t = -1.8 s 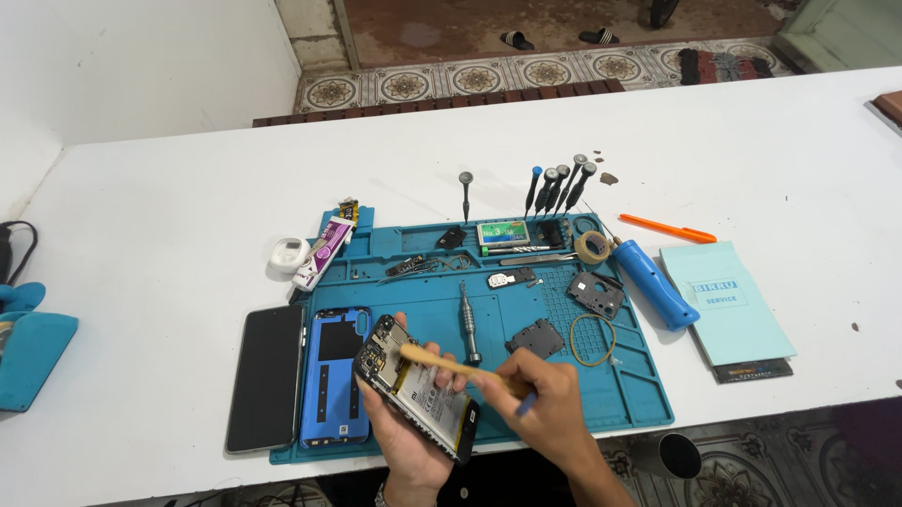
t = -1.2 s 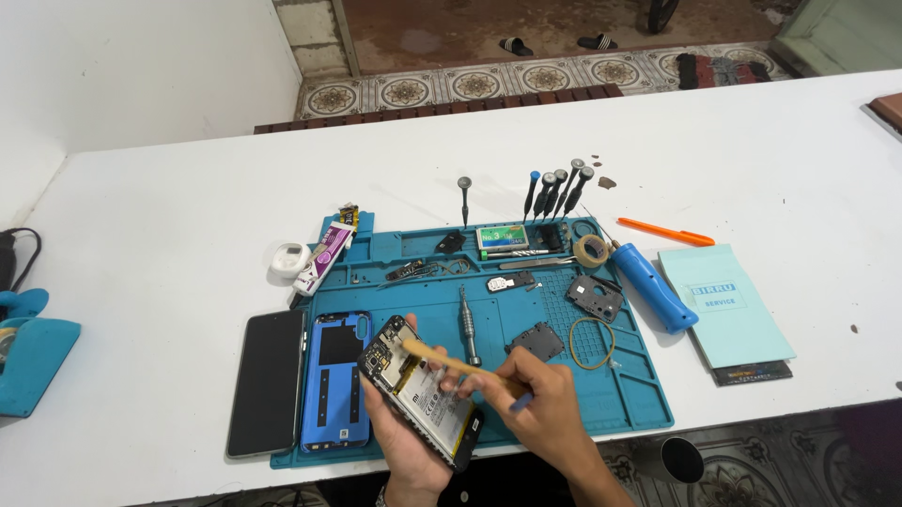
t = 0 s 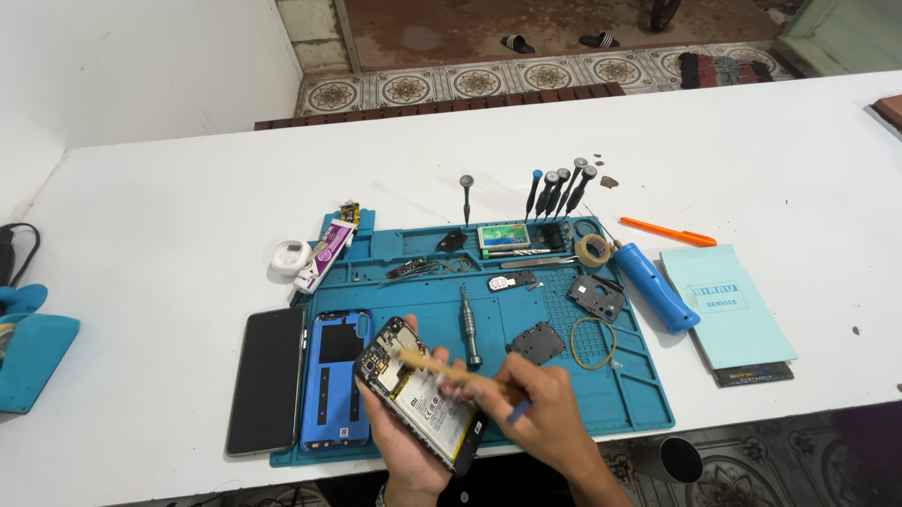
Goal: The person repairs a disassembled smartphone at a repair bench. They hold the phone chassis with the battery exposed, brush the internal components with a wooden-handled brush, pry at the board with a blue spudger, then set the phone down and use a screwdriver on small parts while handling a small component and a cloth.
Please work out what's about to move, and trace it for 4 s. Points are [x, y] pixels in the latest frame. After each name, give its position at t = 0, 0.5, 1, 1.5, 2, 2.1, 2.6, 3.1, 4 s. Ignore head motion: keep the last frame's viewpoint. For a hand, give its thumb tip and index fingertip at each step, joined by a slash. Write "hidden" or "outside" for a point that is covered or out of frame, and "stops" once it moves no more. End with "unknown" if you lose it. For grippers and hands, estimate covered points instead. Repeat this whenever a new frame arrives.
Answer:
blue spudger: [517, 411] [519, 401] [517, 398] [517, 404] [509, 410] [513, 393] stops

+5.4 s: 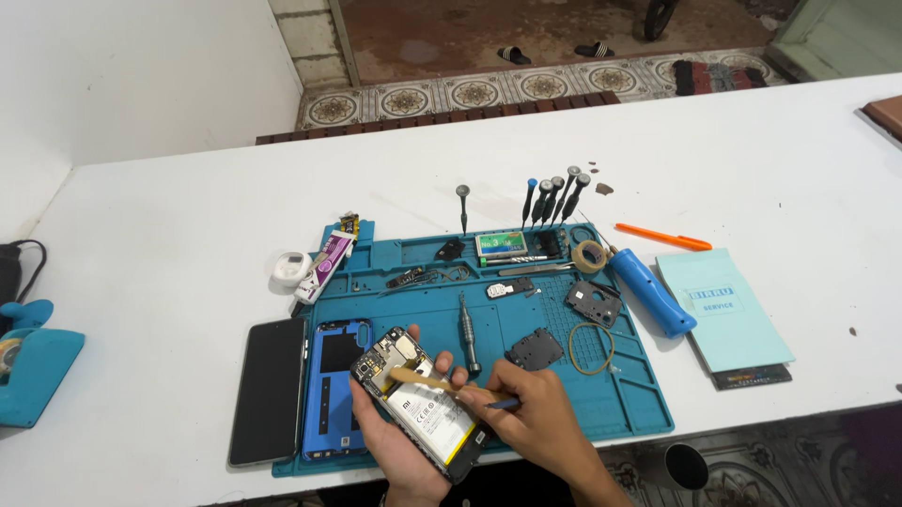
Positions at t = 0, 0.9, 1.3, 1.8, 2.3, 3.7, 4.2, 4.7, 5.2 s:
blue spudger: [505, 403] [513, 409] [512, 430] [517, 416] [514, 427] [505, 441] [511, 434] [512, 424] [511, 423]
right hand: [465, 397]/[493, 402] [468, 398]/[496, 403] [464, 408]/[471, 387] [477, 399]/[473, 372] [471, 402]/[471, 378] [464, 415]/[466, 395] [470, 407]/[470, 385] [476, 399]/[477, 382] [475, 400]/[475, 380]

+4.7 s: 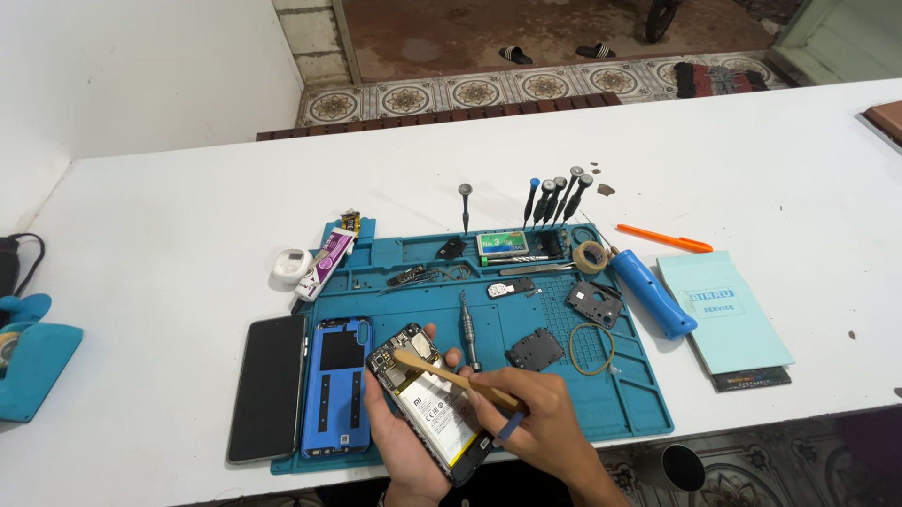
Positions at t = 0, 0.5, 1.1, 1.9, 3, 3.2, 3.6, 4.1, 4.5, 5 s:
open smartphone chassis with exposed battery: [428, 403] [429, 404] [430, 403] [430, 405] [442, 407] [445, 411] [433, 405] [445, 414] [443, 413] [427, 406]
blue spudger: [512, 424] [511, 422] [509, 428] [507, 436] [513, 424] [518, 428] [511, 427] [531, 429] stops
small black speaker cover: [474, 458] [473, 457] [474, 458] [473, 461] [480, 465] [477, 473] [471, 465] [478, 477] [476, 475] [472, 458]
left hand: [366, 375]/[430, 337] [366, 375]/[430, 337] [366, 370]/[432, 331] [363, 370]/[431, 330] [378, 366]/[452, 332] [388, 369]/[463, 340] [366, 369]/[438, 331] [380, 366]/[461, 337] [380, 365]/[459, 335] [355, 382]/[419, 335]

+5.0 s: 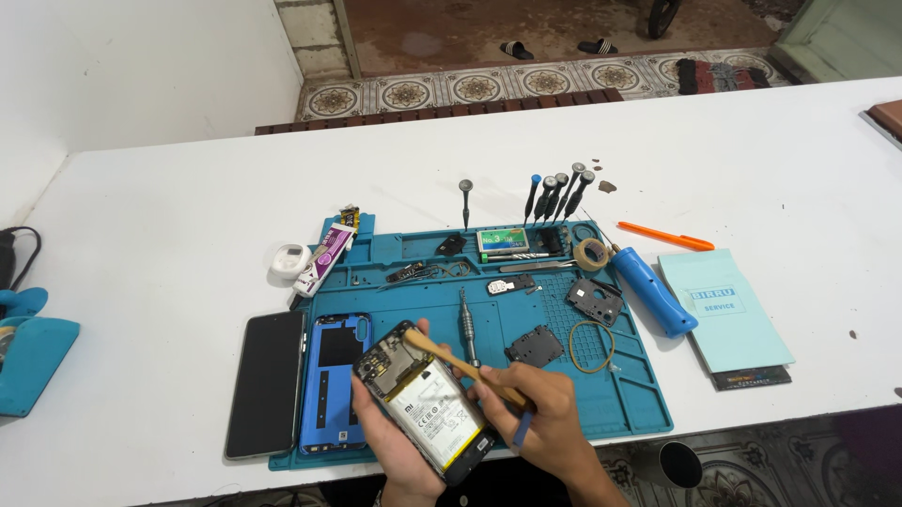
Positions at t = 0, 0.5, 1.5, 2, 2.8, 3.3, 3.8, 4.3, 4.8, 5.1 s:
open smartphone chassis with exposed battery: [426, 403] [373, 396] [348, 387] [422, 390] [394, 389] [397, 390] [387, 384] stops
wooden-handled brush: [465, 368] [462, 377] [472, 363] [488, 320] [485, 333] stops
blue spudger: [523, 427] [523, 415] [525, 411] [521, 353] [542, 387] [540, 365] [546, 371] [517, 426] [502, 457] [537, 404]
small black speaker cover: [471, 455] [442, 418] [418, 401] [469, 434] [458, 418] [460, 423] [466, 400] [448, 403] hidden hidden
left hand: [354, 378]/[419, 332] [285, 419]/[330, 345] [287, 383]/[330, 329] [346, 371]/[423, 325] [310, 398]/[373, 330] [314, 394]/[381, 333] [317, 415]/[352, 341] [318, 428]/[349, 346] [314, 427]/[349, 342] [312, 421]/[350, 339]
right hand: [481, 390]/[484, 374] [487, 377]/[497, 391] [489, 375]/[497, 372] [515, 349]/[517, 318] [501, 381]/[498, 380] [516, 363]/[504, 378] [519, 370]/[500, 371] [474, 425]/[469, 417] [458, 450]/[449, 429] [496, 400]/[482, 397]

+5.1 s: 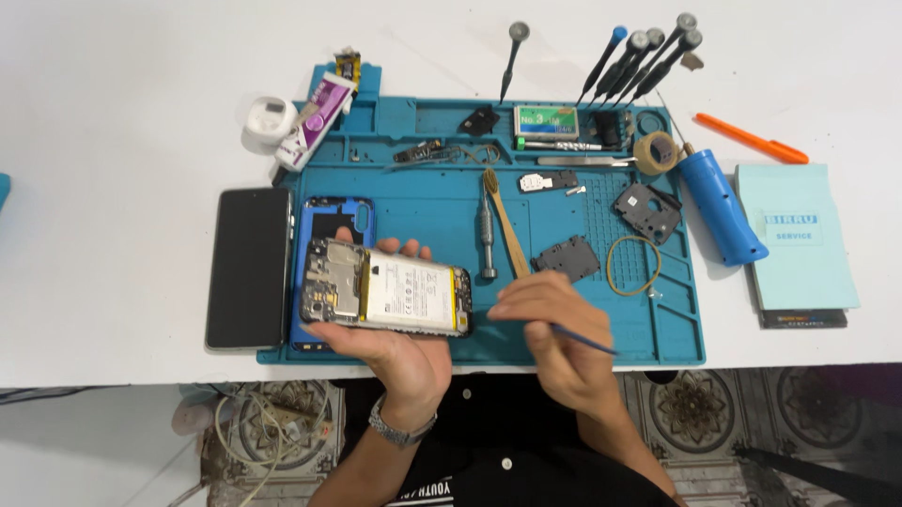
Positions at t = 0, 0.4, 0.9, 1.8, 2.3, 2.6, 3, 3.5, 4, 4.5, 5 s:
wooden-handled brush: [509, 232] [509, 232] [509, 232] [509, 232] [509, 232] [509, 232] [509, 232] [513, 242] [576, 211] [526, 292] [556, 294]
blue spudger: [571, 334] [675, 467] [435, 418] hidden hidden [657, 404] [542, 305] [537, 314] [615, 283] [628, 293] [666, 279]
small black speaker cover: hidden hidden hidden hidden [483, 421] [604, 267] [538, 267] [534, 270] [572, 230] stops
left hand: [303, 326]/[348, 229] [290, 304]/[351, 222] [286, 301]/[351, 223] [286, 299]/[354, 222] [275, 282]/[350, 220] [280, 286]/[354, 220] [279, 289]/[352, 220] [299, 292]/[364, 227] [299, 287]/[370, 225] [297, 283]/[373, 221] [289, 295]/[362, 222]
right hand: [523, 325]/[504, 315] [629, 461]/[575, 439] [431, 419]/[430, 388] [444, 369]/[443, 341] [500, 418]/[506, 410] [608, 305]/[619, 288] [560, 260]/[568, 251] [526, 313]/[552, 303] [623, 259]/[624, 263] [603, 280]/[601, 294] [639, 277]/[630, 288]

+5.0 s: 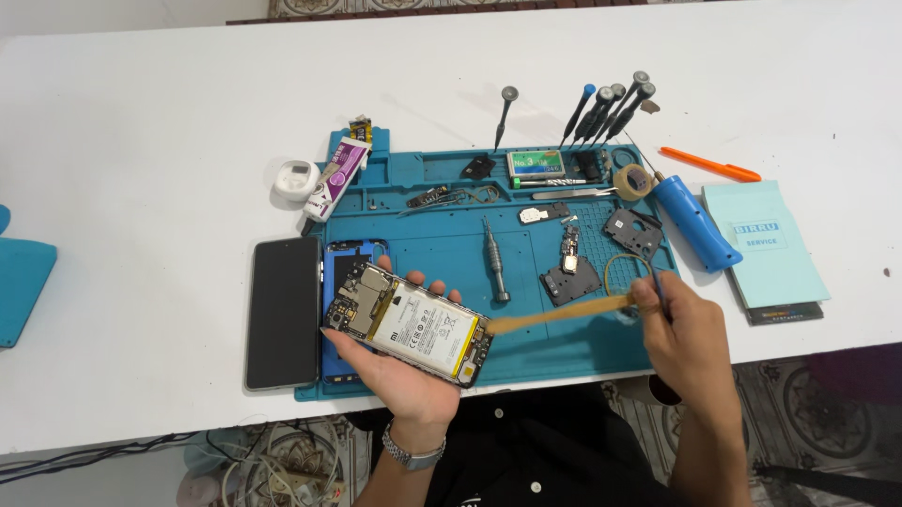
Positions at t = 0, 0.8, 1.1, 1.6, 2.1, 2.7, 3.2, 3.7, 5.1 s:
open smartphone chassis with exposed battery: [409, 324] [439, 322] [438, 325] [443, 326] [446, 329] [447, 324] [453, 330] [459, 334] [464, 337]
wooden-handled brush: [564, 311] [586, 251] [598, 256] stops
blue spudger: [658, 289] [620, 298] [462, 333] [460, 325] [461, 328] [462, 332] [469, 344] [533, 352] [503, 362]
left hand: [324, 331]/[384, 261] [359, 305]/[429, 256] [376, 299]/[443, 260] [385, 304]/[448, 262] [390, 316]/[450, 265] [388, 303]/[452, 259] [402, 326]/[462, 269] [403, 330]/[460, 272] [404, 337]/[475, 278]
right hand: [634, 289]/[628, 301] [598, 289]/[603, 283] [484, 338]/[461, 298] [474, 327]/[451, 296] [480, 335]/[451, 303] [475, 326]/[451, 296] [485, 338]/[458, 306] [521, 328]/[501, 301] [507, 328]/[480, 311]

